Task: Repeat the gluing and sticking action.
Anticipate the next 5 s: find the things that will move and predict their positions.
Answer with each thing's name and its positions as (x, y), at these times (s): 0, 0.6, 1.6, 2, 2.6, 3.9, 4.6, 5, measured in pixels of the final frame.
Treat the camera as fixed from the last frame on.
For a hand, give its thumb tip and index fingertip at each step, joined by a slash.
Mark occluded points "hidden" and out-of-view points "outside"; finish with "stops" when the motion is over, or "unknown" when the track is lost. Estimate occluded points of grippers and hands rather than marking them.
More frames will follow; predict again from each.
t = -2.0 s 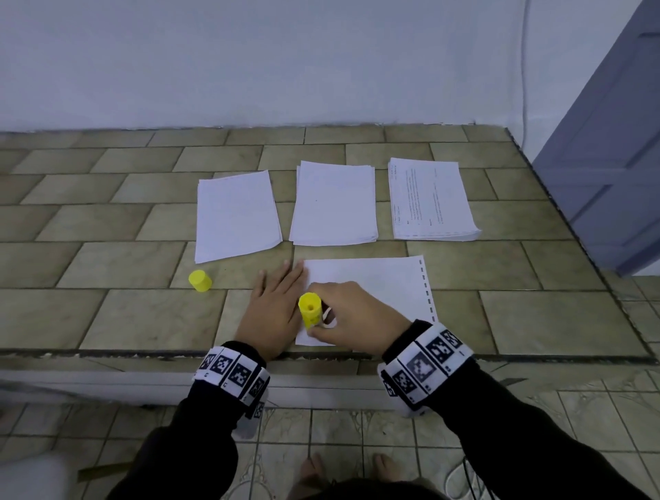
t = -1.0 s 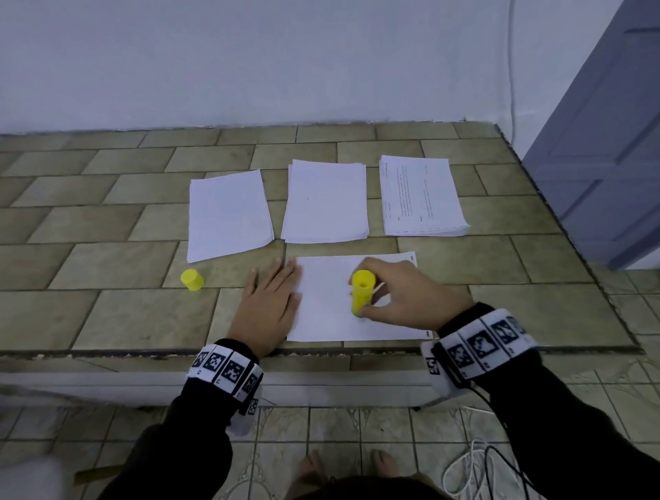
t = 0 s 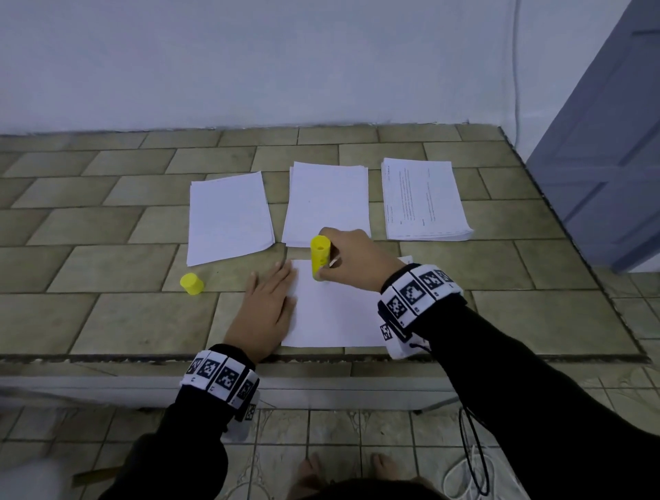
yellow glue stick: (321, 256) (348, 300) (388, 281) (397, 297) (400, 237) (457, 221) stops
sheet printed with paragraphs: (424, 199) (424, 199) (424, 199) (424, 199) (424, 199) (424, 199) (415, 184) (415, 183)
left hand: (290, 295)/(295, 268) (315, 312)/(298, 268) (321, 313)/(299, 267) (323, 315)/(297, 268) (322, 316)/(297, 268) (321, 313)/(297, 267) (313, 304)/(296, 264) (307, 303)/(300, 265)
right hand: (319, 272)/(323, 258) (344, 316)/(343, 303) (383, 303)/(379, 287) (391, 318)/(383, 301) (395, 256)/(394, 227) (410, 190)/(405, 169) (397, 227)/(402, 223) (394, 224)/(407, 214)

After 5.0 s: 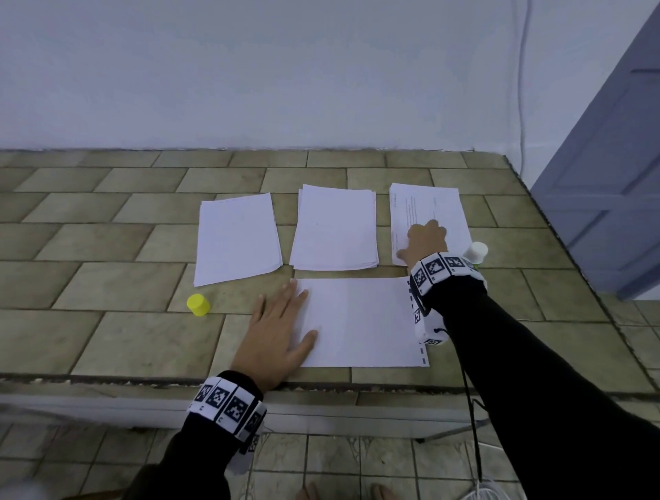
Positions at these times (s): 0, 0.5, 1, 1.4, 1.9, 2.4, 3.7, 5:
sheet printed with paragraphs: (427, 215) (427, 212) (337, 241) (346, 289) (352, 305) (354, 319) (354, 321) (355, 328)
left hand: (314, 328)/(307, 288) (313, 326)/(305, 286) (266, 294)/(282, 280) (288, 304)/(280, 266) (293, 311)/(296, 275) (299, 321)/(311, 311) (300, 333)/(306, 319) (319, 315)/(307, 290)
right hand: (401, 249)/(414, 239) (409, 233)/(419, 230) (371, 281)/(361, 259) (387, 321)/(374, 304) (403, 321)/(401, 303) (412, 335)/(405, 318) (414, 341)/(405, 321) (365, 321)/(381, 285)

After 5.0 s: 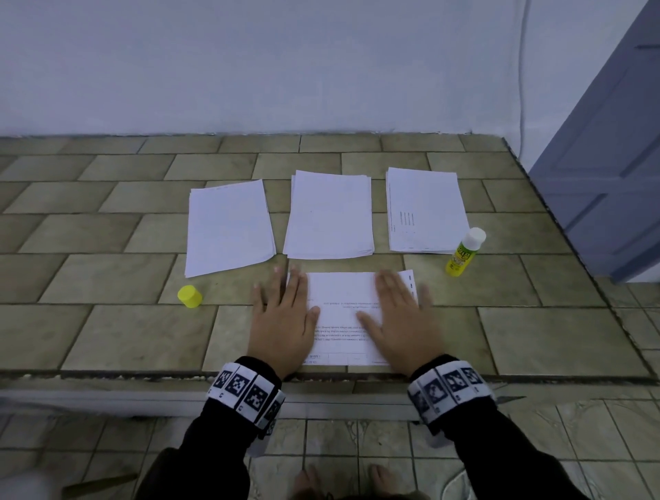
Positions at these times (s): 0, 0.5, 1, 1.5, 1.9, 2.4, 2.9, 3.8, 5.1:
sheet printed with paragraphs: (345, 318) (345, 318) (345, 318) (345, 318) (345, 318) (355, 318) (339, 202) (328, 214) (328, 213)
left hand: (314, 304)/(302, 279) (316, 306)/(303, 283) (316, 305)/(304, 275) (315, 305)/(303, 277) (326, 309)/(301, 273) (330, 310)/(298, 271) (330, 308)/(298, 264) (325, 304)/(309, 273) (262, 243)/(244, 232)
right hand: (360, 310)/(377, 273) (317, 322)/(330, 299) (370, 308)/(389, 284) (390, 306)/(403, 272) (389, 291)/(394, 271) (407, 269)/(399, 268) (399, 213)/(398, 205) (359, 235)/(365, 226) (448, 253)/(466, 242)

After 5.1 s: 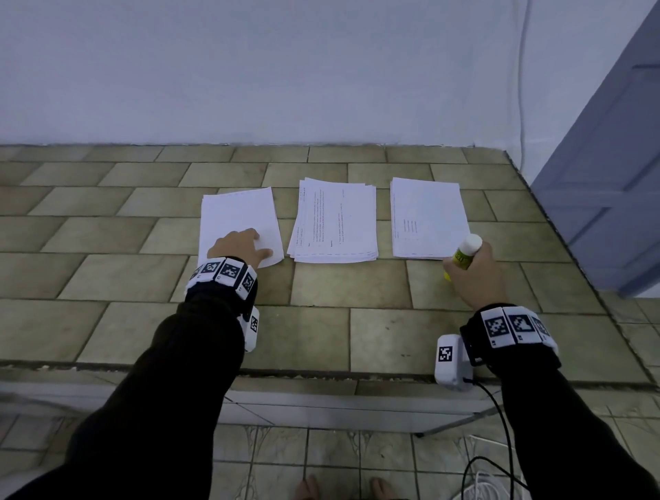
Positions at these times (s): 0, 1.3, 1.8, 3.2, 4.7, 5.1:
yellow glue stick: (463, 257) (461, 257) (459, 256) (435, 263) (341, 260) (424, 260)
blank sheet with dashed edge: (239, 223) (241, 226) (242, 226) (364, 312) (357, 321) (357, 321)
left hand: (271, 247)/(254, 237) (278, 252)/(258, 244) (273, 258)/(258, 243) (310, 351)/(332, 329) (321, 330)/(305, 293) (320, 329)/(306, 285)
right hand: (450, 259)/(468, 249) (448, 260)/(462, 250) (448, 260)/(462, 250) (426, 268)/(432, 257) (339, 268)/(347, 259) (417, 266)/(426, 261)

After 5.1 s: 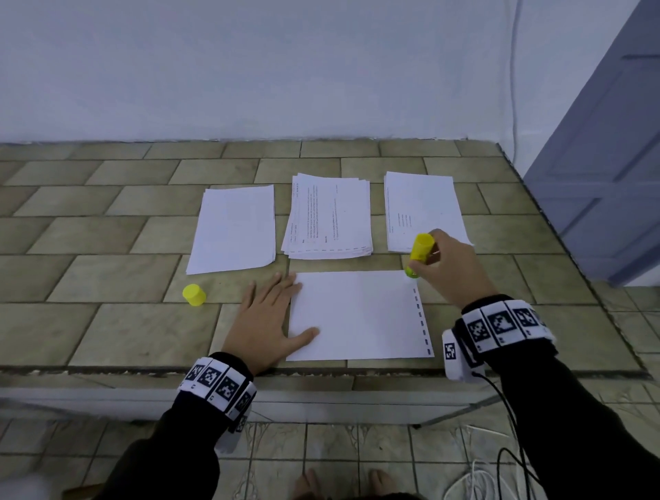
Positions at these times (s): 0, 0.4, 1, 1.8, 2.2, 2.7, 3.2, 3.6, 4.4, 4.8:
yellow glue stick: (419, 255) (322, 279) (346, 282) (319, 314) (313, 322) (413, 316) (318, 322) (301, 310) (347, 289) (360, 316)
left hand: (315, 326)/(301, 282) (319, 327)/(302, 280) (317, 328)/(301, 282) (301, 313)/(301, 282) (299, 313)/(300, 282) (297, 310)/(300, 282) (298, 311)/(300, 283) (298, 311)/(301, 282) (302, 310)/(301, 282) (316, 325)/(301, 282)
right hand: (411, 261)/(421, 255) (312, 290)/(323, 284) (339, 293)/(346, 289) (313, 331)/(317, 315) (308, 337)/(313, 325) (404, 331)/(402, 322) (315, 339)/(319, 322) (300, 325)/(295, 307) (343, 305)/(347, 298) (356, 329)/(354, 322)

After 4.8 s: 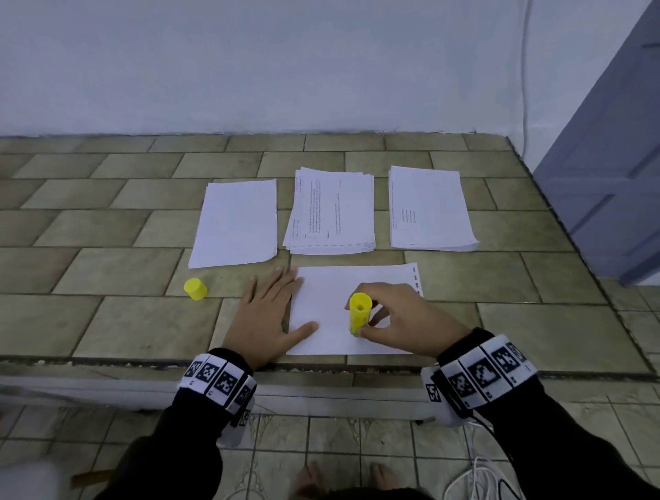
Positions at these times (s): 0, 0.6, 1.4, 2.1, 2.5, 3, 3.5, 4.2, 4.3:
yellow glue stick: (360, 313) (370, 257) (400, 294) (420, 261) (445, 248) (468, 247) (473, 240) stops
sheet with short printed lines: (430, 208) (430, 208) (430, 208) (430, 208) (430, 208) (430, 208) (430, 208) (425, 199) (422, 192)
left hand: (316, 321)/(302, 277) (312, 319)/(299, 273) (307, 319)/(293, 271) (307, 319)/(292, 271) (307, 319)/(293, 272) (306, 318)/(293, 272) (300, 311)/(294, 272) stops
right hand: (356, 326)/(354, 319) (368, 272)/(373, 266) (395, 313)/(388, 295) (420, 263)/(423, 246) (437, 256)/(445, 242) (453, 250)/(483, 232) (401, 233)/(413, 220) (412, 221)/(420, 217) (405, 211)/(413, 207)

